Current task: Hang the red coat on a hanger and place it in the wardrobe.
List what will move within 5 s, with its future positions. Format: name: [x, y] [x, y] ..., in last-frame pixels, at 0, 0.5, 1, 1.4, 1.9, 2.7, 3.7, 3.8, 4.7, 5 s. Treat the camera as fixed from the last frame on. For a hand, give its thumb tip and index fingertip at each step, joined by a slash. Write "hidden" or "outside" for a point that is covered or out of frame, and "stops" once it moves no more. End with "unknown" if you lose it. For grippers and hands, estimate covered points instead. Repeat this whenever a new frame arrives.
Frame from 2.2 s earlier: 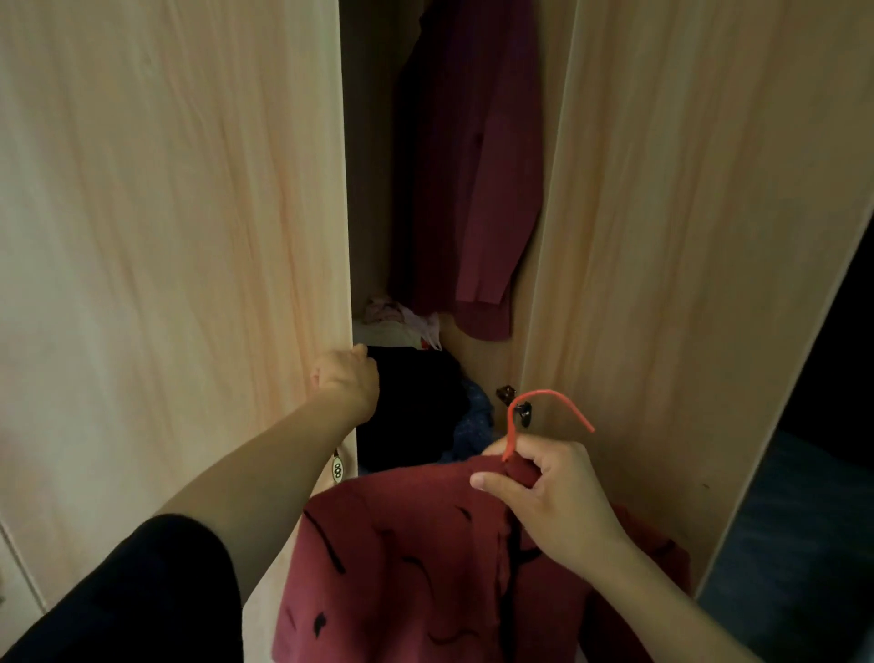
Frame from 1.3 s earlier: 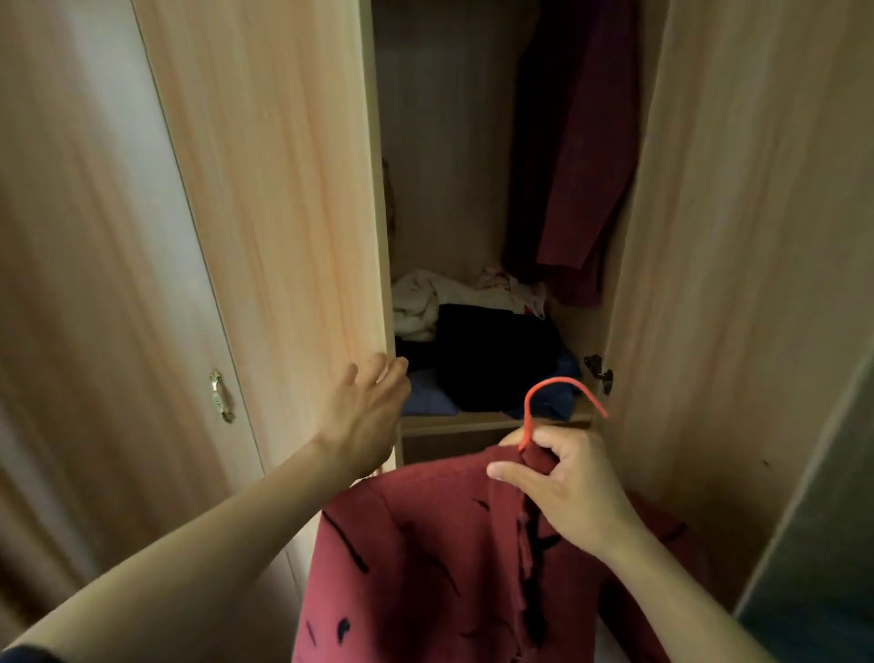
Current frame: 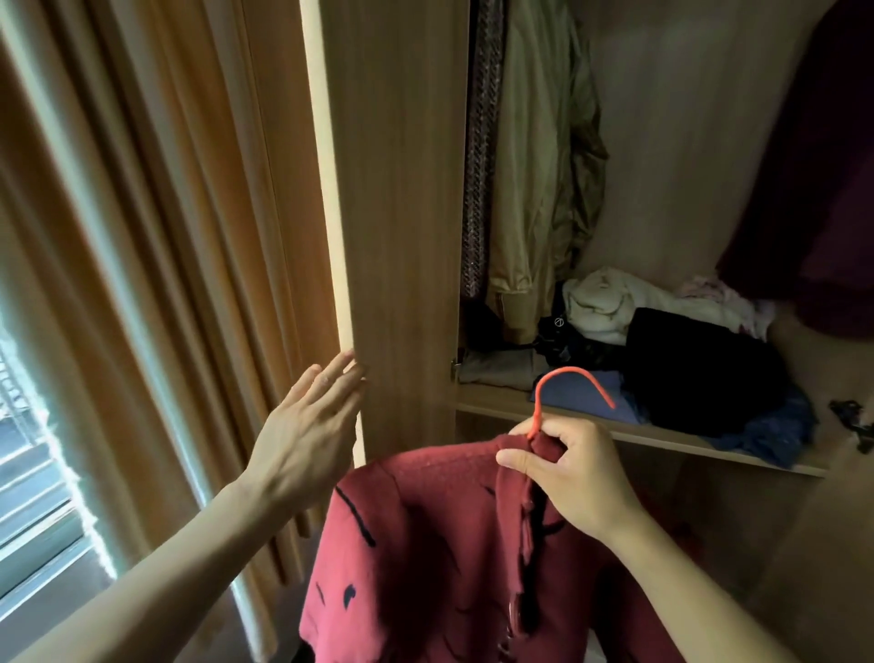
red coat with black marks: [471, 561] [476, 558] [527, 547] [537, 527] [572, 474] [759, 312] [623, 142] [617, 135] [558, 67] [537, 62]
orange hanger: [537, 417] [534, 410] [557, 377] [564, 360] [587, 335] [737, 191] [661, 4] outside outside outside
left hand: [345, 418]/[362, 385] [420, 430]/[425, 418] [503, 422]/[517, 432] [520, 406]/[534, 421] [536, 375]/[550, 384] [680, 223]/[677, 222] [626, 39]/[629, 32] [624, 26]/[628, 19] outside outside
right hand: [499, 454]/[506, 447] [495, 442]/[506, 434] [519, 422]/[550, 388] [546, 398]/[570, 382] [635, 366]/[621, 345] [782, 217]/[779, 211] [676, 37]/[681, 37] [668, 27]/[673, 26] outside outside

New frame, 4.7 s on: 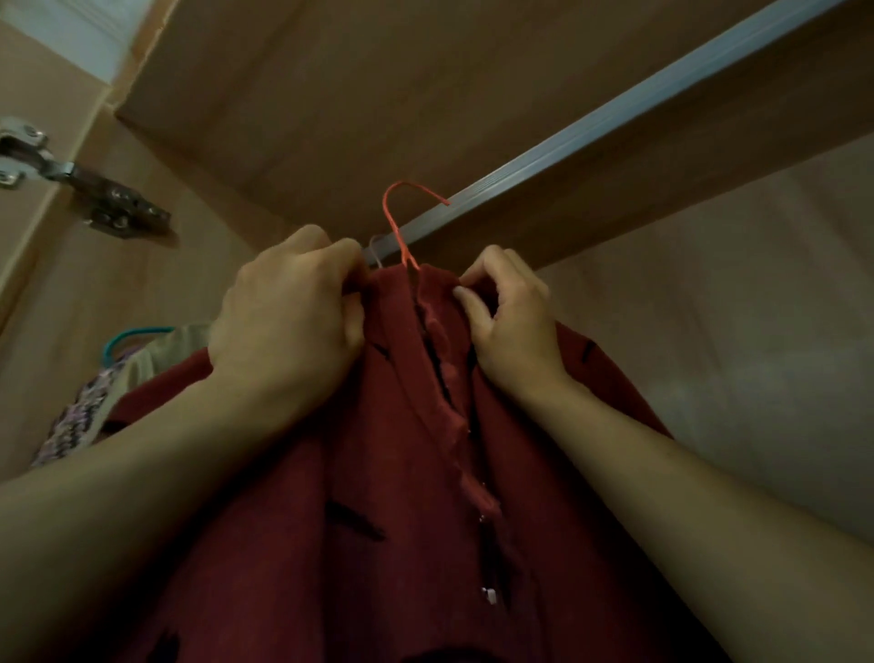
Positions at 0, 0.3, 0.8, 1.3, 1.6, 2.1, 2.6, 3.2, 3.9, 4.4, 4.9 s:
red coat with black marks: [410, 506] [403, 483] [410, 474] [396, 556] [414, 566] [348, 600] [375, 661] outside outside stops
orange hanger: [406, 253] [405, 247] [423, 267] [410, 283] stops
left hand: [355, 283]/[365, 276] [361, 264]/[370, 264] [390, 280]/[400, 280] [404, 451]/[401, 356] [398, 517]/[389, 427] [364, 529]/[360, 430] outside/[344, 622] outside unknown
right hand: [462, 287]/[468, 291] [452, 276]/[457, 279] [464, 298]/[468, 301] [467, 392]/[493, 341] [467, 487]/[487, 415] [415, 522]/[445, 454] [483, 656]/[510, 565] outside/[576, 654] outside unknown

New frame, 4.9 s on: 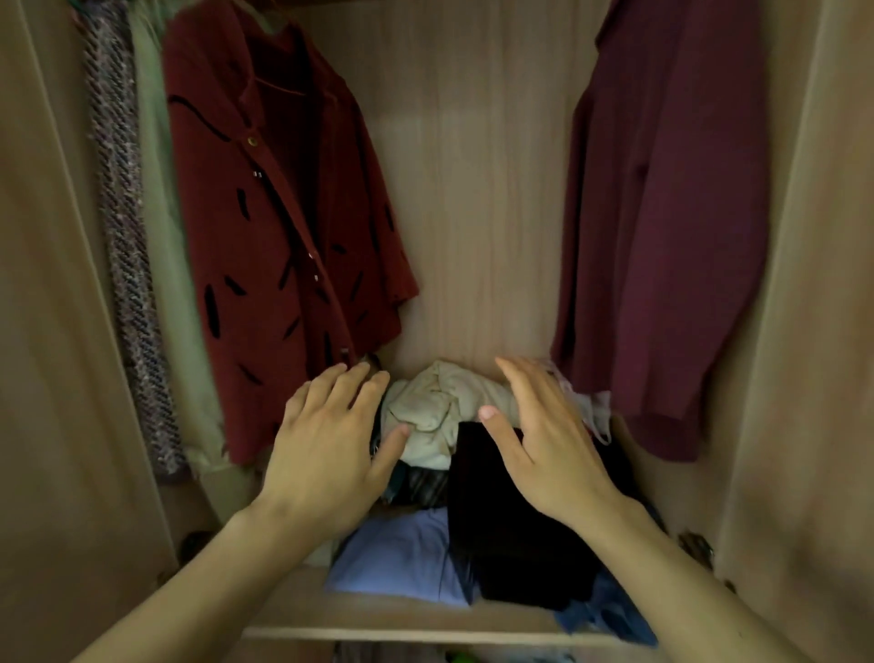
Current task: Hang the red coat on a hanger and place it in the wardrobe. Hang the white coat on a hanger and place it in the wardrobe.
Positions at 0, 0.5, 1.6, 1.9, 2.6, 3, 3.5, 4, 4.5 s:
left hand: [405, 422]/[380, 378] [488, 544]/[492, 476] unknown
right hand: [489, 408]/[500, 357] [574, 569]/[616, 482] unknown

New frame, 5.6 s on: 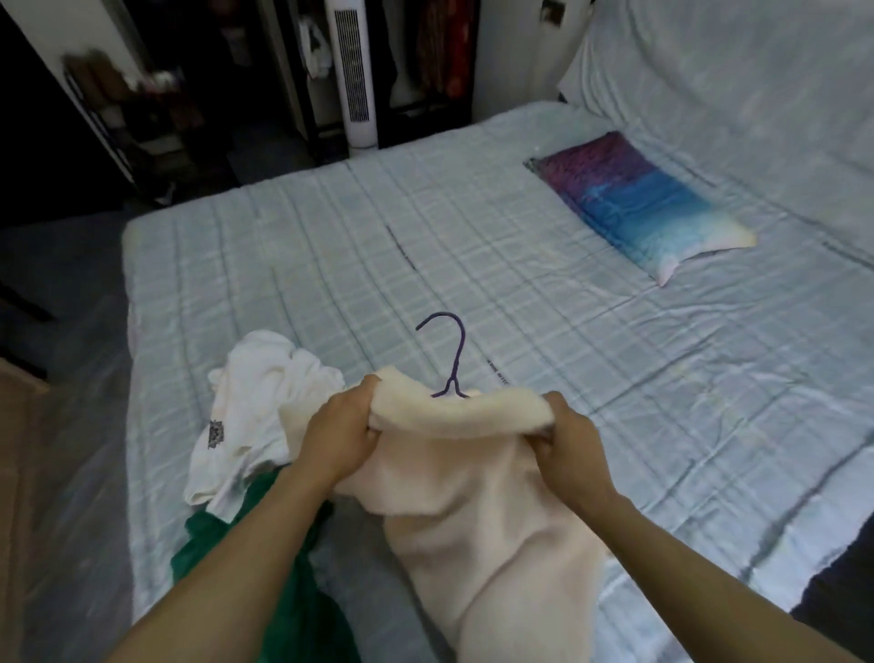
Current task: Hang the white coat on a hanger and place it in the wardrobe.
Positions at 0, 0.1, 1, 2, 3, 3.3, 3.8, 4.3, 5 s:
white coat: [478, 519] [500, 519] hidden hidden hidden hidden hidden hidden hidden
purple hanger: [453, 376] [475, 361] hidden hidden hidden hidden hidden hidden hidden
right hand: [533, 433]/[537, 417] [567, 426]/[567, 404] outside unknown

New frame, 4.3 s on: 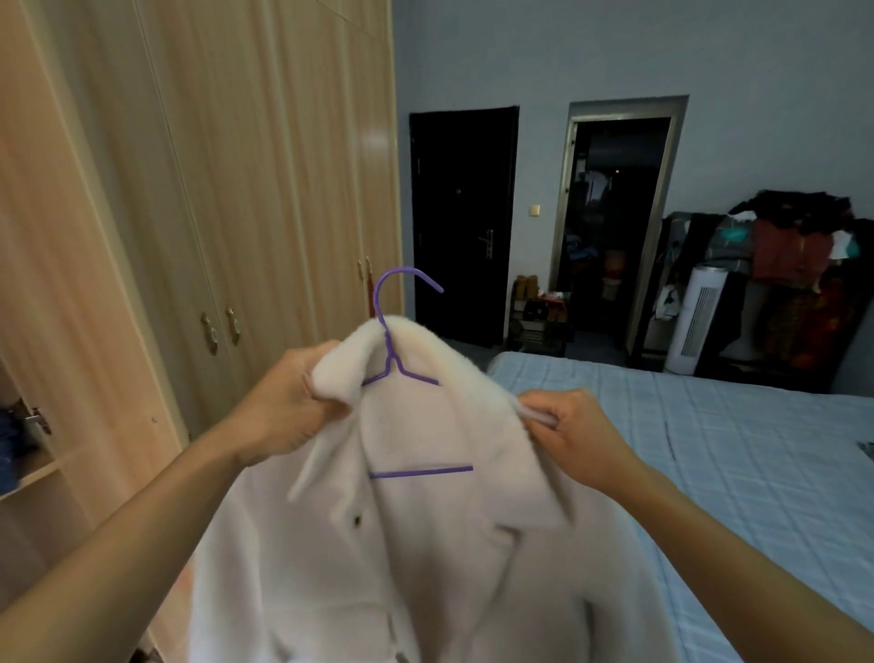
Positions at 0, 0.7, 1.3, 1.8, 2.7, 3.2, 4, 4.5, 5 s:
white coat: [417, 533] [311, 535] [133, 546] [54, 531] outside outside outside outside hidden
purple hanger: [391, 355] [348, 347] [171, 336] [46, 326] outside outside outside hidden hidden
left hand: [345, 410]/[371, 368] [237, 456]/[238, 343] outside/[14, 382] outside unknown
right hand: [514, 411]/[517, 431] [427, 397]/[416, 408] [270, 373]/[241, 332] [128, 386]/[114, 336] outside outside outside outside unknown

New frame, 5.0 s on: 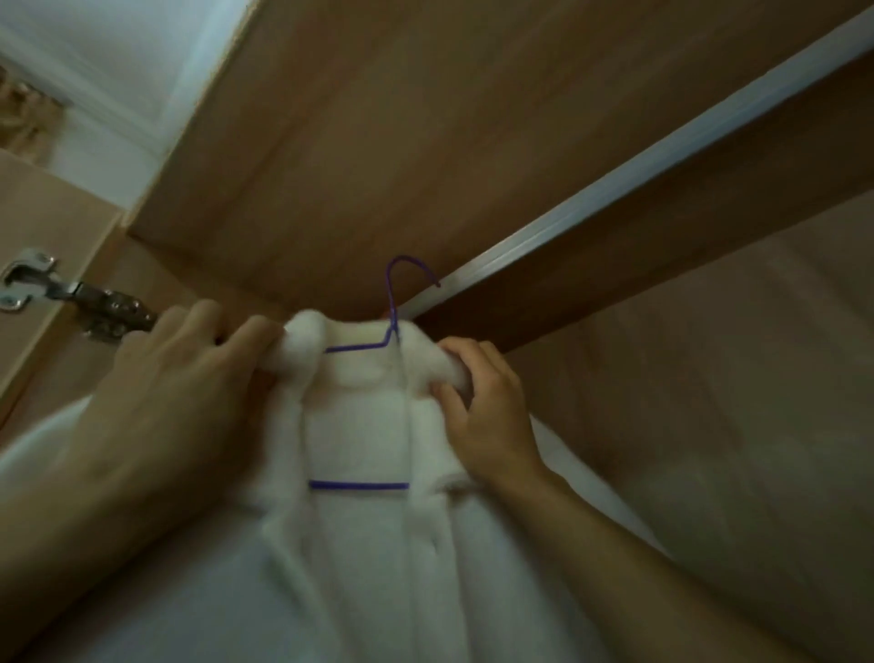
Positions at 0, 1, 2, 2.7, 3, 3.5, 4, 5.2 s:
white coat: [369, 540] [393, 582] outside outside outside outside outside outside
purple hanger: [393, 325] [407, 395] stops
left hand: [261, 361]/[253, 337] [344, 512]/[327, 424] outside outside outside unknown
right hand: [437, 382]/[435, 345] [485, 469]/[505, 415] outside outside outside outside unknown

